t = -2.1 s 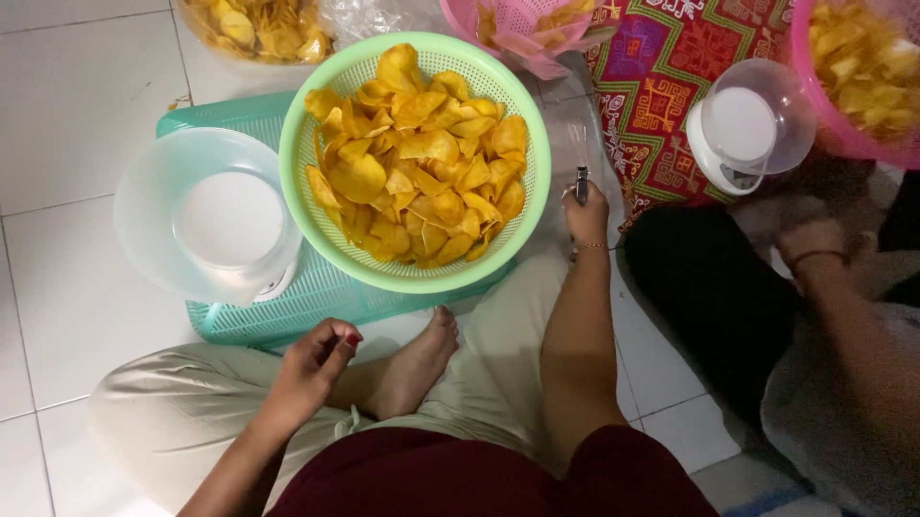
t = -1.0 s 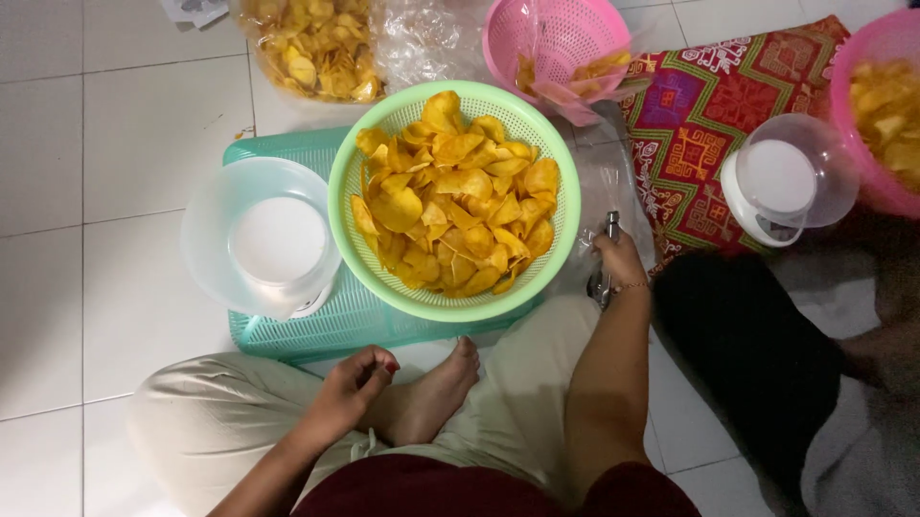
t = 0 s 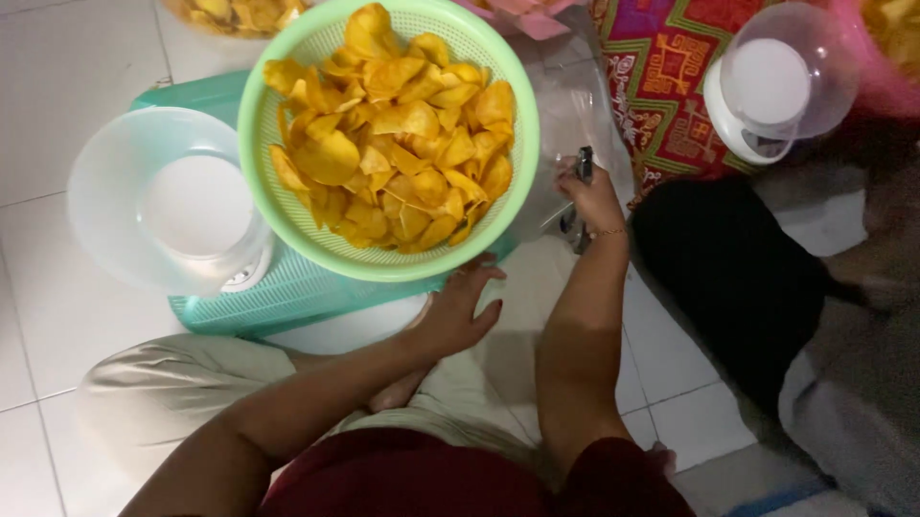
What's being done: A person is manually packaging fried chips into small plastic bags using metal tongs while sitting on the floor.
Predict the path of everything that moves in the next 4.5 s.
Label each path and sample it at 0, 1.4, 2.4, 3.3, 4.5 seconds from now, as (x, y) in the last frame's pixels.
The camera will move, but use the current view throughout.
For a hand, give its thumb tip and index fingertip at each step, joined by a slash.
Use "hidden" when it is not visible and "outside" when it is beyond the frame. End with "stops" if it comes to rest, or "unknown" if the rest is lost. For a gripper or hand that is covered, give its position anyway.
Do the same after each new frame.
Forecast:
metal tongs: (584, 175) (439, 346) (276, 498) (295, 507) (320, 483)
small clear plastic bag: (563, 151) (377, 361) (242, 503) outside (255, 498)
left hand: (499, 296)/(506, 273) (396, 374)/(389, 361) (251, 499)/(246, 495) (250, 513)/(249, 513) (281, 508)/(275, 479)
right hand: (561, 179)/(555, 177) (393, 354)/(405, 352) outside/(221, 477) (257, 516)/(274, 514) (282, 495)/(303, 486)

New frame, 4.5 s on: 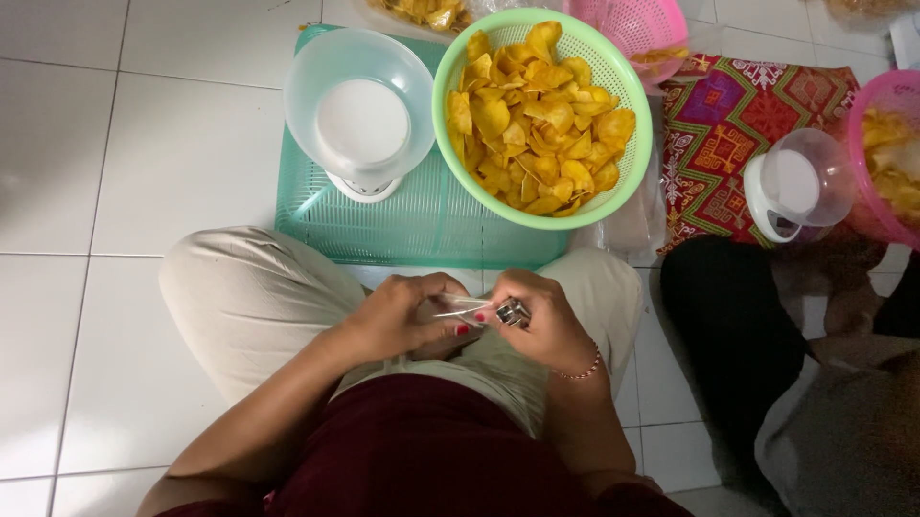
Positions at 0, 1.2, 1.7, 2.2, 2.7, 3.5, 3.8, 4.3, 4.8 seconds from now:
metal tongs: (512, 313) (578, 291) (496, 305) (496, 306) (499, 295) (474, 309) (487, 296) (472, 308) (469, 295)
small clear plastic bag: (460, 307) (457, 262) (447, 299) (447, 312) (451, 294) (439, 305) (437, 292) (411, 288) (427, 282)
left hand: (456, 332)/(458, 310) (355, 255)/(353, 251) (444, 320)/(446, 272) (443, 320)/(447, 306) (446, 290)/(418, 273) (450, 320)/(433, 313) (440, 313)/(427, 314) stops
right hand: (476, 314)/(495, 313) (533, 290)/(537, 292) (460, 317)/(476, 314) (462, 313)/(465, 310) (464, 302)/(469, 300) (449, 324)/(454, 316) (463, 308)/(466, 305) (451, 318)/(449, 313) (452, 310)/(450, 289)

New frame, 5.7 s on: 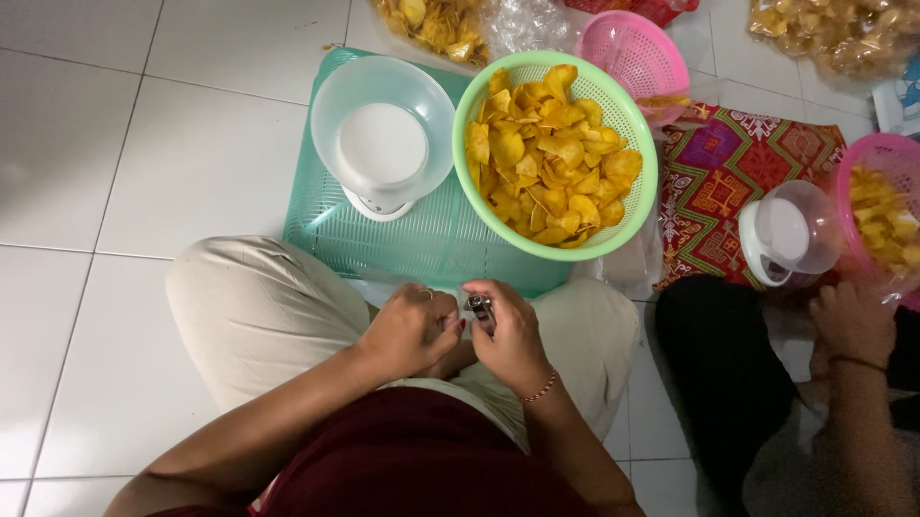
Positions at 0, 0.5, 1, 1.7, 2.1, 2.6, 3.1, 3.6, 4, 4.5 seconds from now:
metal tongs: (480, 307) (493, 301) (519, 308) (479, 322) (477, 313) (464, 314) (457, 314) (455, 311) (450, 306) (445, 308)
small clear plastic bag: (438, 294) (451, 298) (484, 308) (419, 292) (415, 299) (410, 292) (410, 286) (404, 279) (412, 279) (414, 269)
left hand: (456, 328)/(444, 329) (462, 341)/(454, 341) (429, 282)/(453, 271) (446, 349)/(400, 214) (399, 255)/(374, 184) (403, 252)/(395, 207) (418, 265)/(399, 226) (411, 262)/(395, 230) (431, 277)/(412, 243) (444, 285)/(429, 255)
right hand: (474, 319)/(463, 288) (483, 306)/(475, 283) (490, 302)/(492, 290) (426, 318)/(429, 291) (438, 299)/(458, 280) (440, 294)/(449, 300) (438, 294)/(447, 304) (432, 295)/(445, 297) (432, 296)/(445, 290) (436, 296)/(436, 291)

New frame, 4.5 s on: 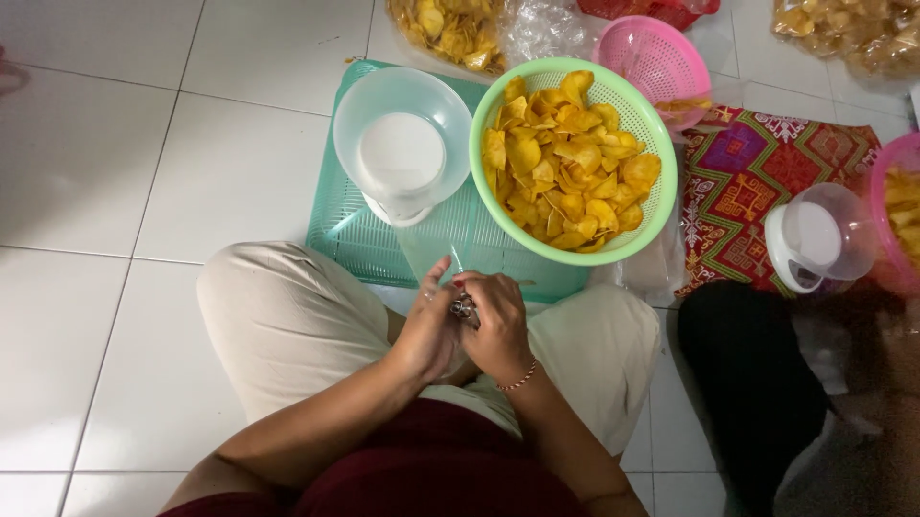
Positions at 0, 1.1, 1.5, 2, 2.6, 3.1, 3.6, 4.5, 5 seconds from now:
metal tongs: (461, 309) (452, 312) (463, 309) (467, 305) (464, 306) (539, 290) (652, 203) (606, 230) (635, 224)
small clear plastic bag: (431, 270) (422, 265) (435, 266) (430, 271) (423, 269) (407, 280) (405, 279) (423, 271) (417, 270)
left hand: (461, 286)/(447, 257) (438, 272)/(424, 247) (457, 283)/(439, 256) (434, 270)/(425, 247) (429, 264)/(427, 239) (407, 255)/(404, 229) (401, 258)/(407, 231) (426, 258)/(429, 233) (424, 259)/(426, 233)
right hand: (452, 297)/(452, 292) (461, 312)/(441, 287) (463, 302)/(450, 286) (452, 296)/(455, 286) (440, 300)/(450, 283) (544, 296)/(517, 269) (712, 226)/(713, 209) (578, 230)/(631, 199) (612, 217)/(639, 214)

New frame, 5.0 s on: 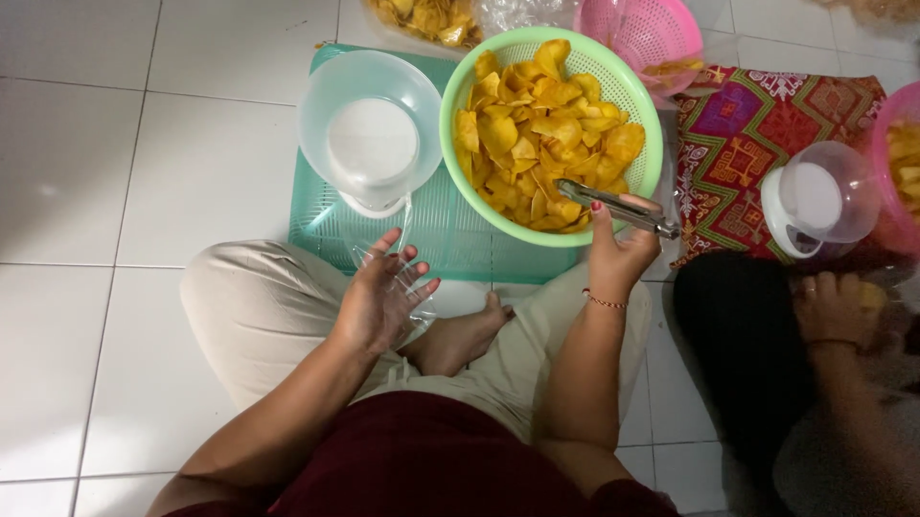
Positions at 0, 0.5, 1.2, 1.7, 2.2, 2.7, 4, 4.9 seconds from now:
metal tongs: (615, 208) (597, 204) (623, 203) (567, 201) (591, 205) (604, 205) stops
right hand: (591, 201)/(619, 197) (571, 199)/(597, 186) (601, 198)/(631, 194) (540, 202)/(576, 181) (568, 200)/(591, 191) (586, 202)/(612, 194) (584, 205)/(610, 198) (585, 205)/(632, 185)

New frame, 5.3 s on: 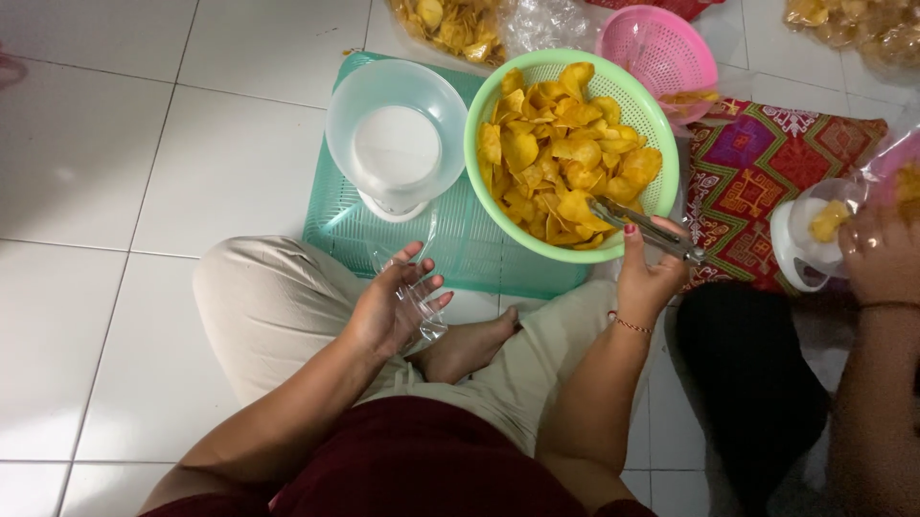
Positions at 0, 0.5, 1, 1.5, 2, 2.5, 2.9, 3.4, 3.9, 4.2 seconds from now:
right hand: (624, 221)/(652, 217) (622, 222)/(648, 219) (611, 221)/(633, 218) (626, 225)/(648, 222) (607, 224)/(635, 217) (611, 225)/(634, 221) (623, 223)/(646, 220) (631, 225)/(664, 218) (621, 226)/(657, 220) (607, 227)/(635, 219)

